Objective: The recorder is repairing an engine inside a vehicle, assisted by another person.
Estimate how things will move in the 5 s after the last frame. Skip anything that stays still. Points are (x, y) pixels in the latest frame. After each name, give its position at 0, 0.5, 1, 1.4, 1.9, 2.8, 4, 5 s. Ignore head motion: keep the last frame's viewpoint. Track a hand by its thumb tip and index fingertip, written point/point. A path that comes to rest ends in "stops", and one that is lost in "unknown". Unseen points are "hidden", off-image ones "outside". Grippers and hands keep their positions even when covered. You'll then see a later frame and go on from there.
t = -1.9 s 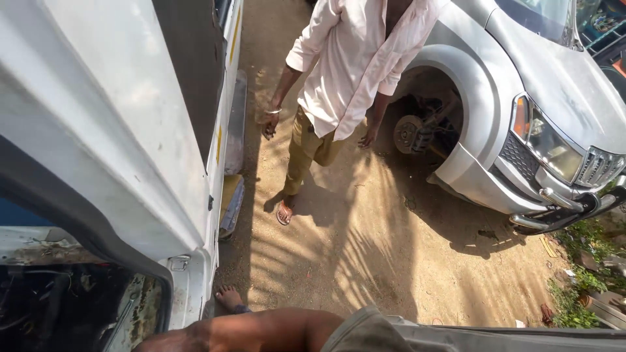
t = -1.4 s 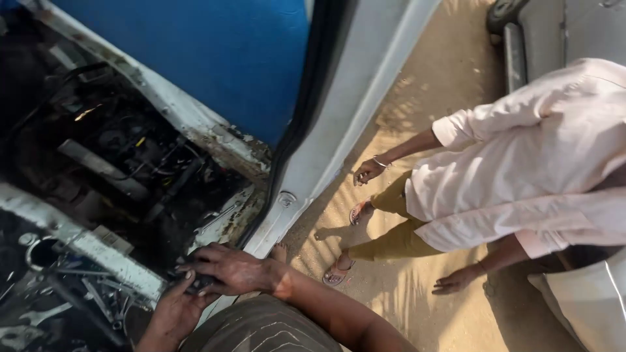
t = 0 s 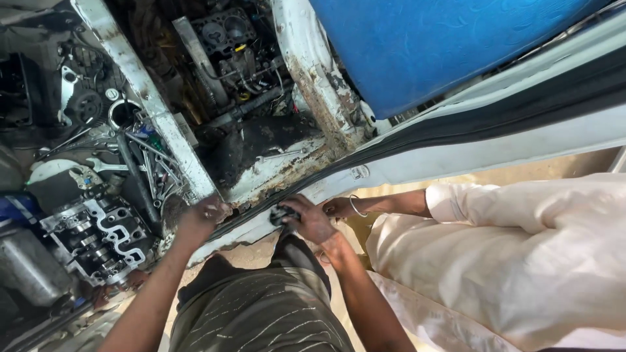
dark striped rag: (283, 214) (270, 198) (271, 197) (272, 199) (274, 199) (278, 204) (270, 199) (268, 194)
left hand: (228, 212)/(224, 204) (219, 195)/(175, 174) (219, 208)/(181, 175) (213, 187)/(173, 170) (209, 165)/(166, 159) (221, 187)/(178, 184) (204, 169)/(174, 182) (210, 173)/(182, 193)
right hand: (281, 220)/(277, 204) (270, 208)/(263, 195) (266, 201)/(265, 188) (261, 192)/(269, 184) (264, 191)/(270, 184) (269, 206)/(268, 195) (263, 200)/(259, 190) (262, 198)/(261, 190)

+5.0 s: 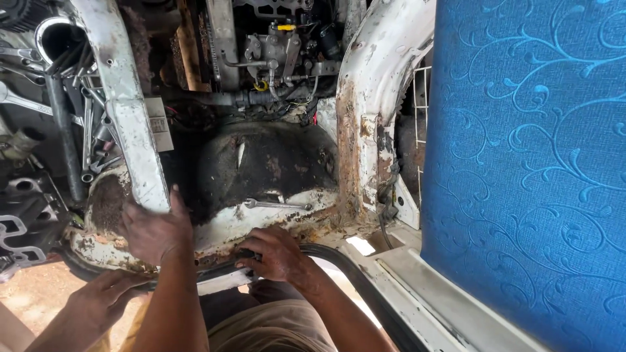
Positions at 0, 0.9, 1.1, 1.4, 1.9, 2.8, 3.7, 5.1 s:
dark striped rag: (246, 259) (243, 179) (243, 179) (244, 181) stops
right hand: (237, 263)/(239, 245) (231, 147)/(238, 145) stops

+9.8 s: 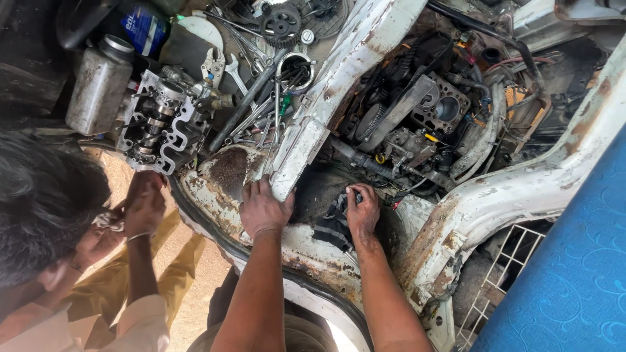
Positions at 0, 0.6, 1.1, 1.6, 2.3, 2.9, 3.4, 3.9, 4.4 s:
dark striped rag: (335, 222) (336, 222) (338, 222) (339, 225) (342, 193) (344, 208) (346, 222) (338, 226) (338, 228)
left hand: (293, 193)/(263, 178) (295, 193)/(265, 177) (296, 192)/(265, 178) (298, 194)/(266, 182) (287, 178)/(255, 165) (287, 180)/(257, 161) (306, 198)/(275, 179) (304, 199)/(269, 182) (299, 199)/(262, 181)
right hand: (348, 190)/(351, 189) (348, 190)/(352, 191) (350, 190)/(353, 190) (352, 193)/(356, 193) (352, 163)/(355, 164) unknown

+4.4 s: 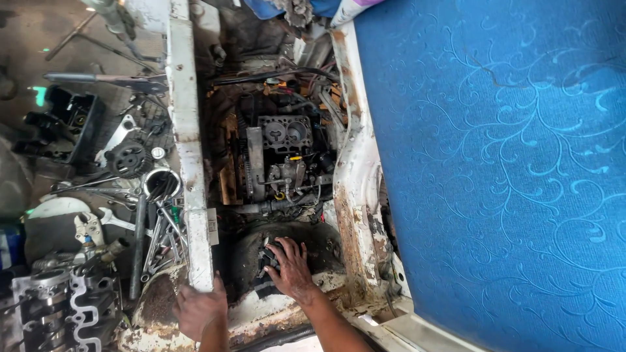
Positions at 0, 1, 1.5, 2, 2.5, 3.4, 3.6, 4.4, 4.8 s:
dark striped rag: (267, 271) (267, 272) (267, 269) (287, 233) (322, 194) (317, 203) (304, 211) (308, 204) (310, 206)
right hand: (267, 269)/(271, 246) (266, 269)/(269, 247) (266, 269)/(268, 248) (295, 226)/(302, 219) (319, 191)/(331, 189) (311, 206)/(326, 202) (299, 209)/(310, 201) (295, 209)/(319, 191) (297, 207)/(321, 194)

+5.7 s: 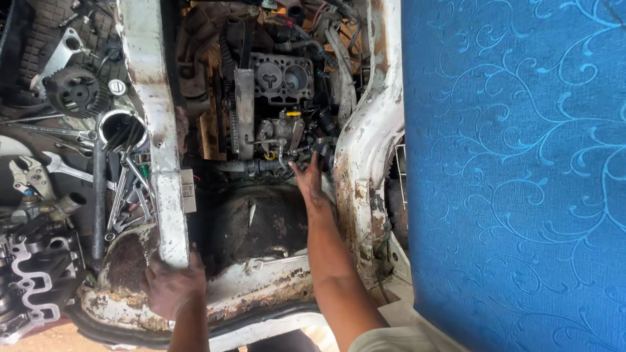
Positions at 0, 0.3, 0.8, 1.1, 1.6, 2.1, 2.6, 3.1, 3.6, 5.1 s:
dark striped rag: (315, 154) (307, 160) (303, 167) (301, 159) (300, 181) (293, 140) (292, 139) (291, 135) (271, 136) (290, 136)
right hand: (290, 164)/(315, 150) (291, 164)/(312, 153) (295, 171)/(305, 153) (293, 164)/(297, 150) (307, 173)/(313, 166) (272, 168)/(288, 123) (274, 167)/(285, 126) (258, 158)/(264, 114) (266, 152)/(271, 115) (281, 161)/(281, 149)

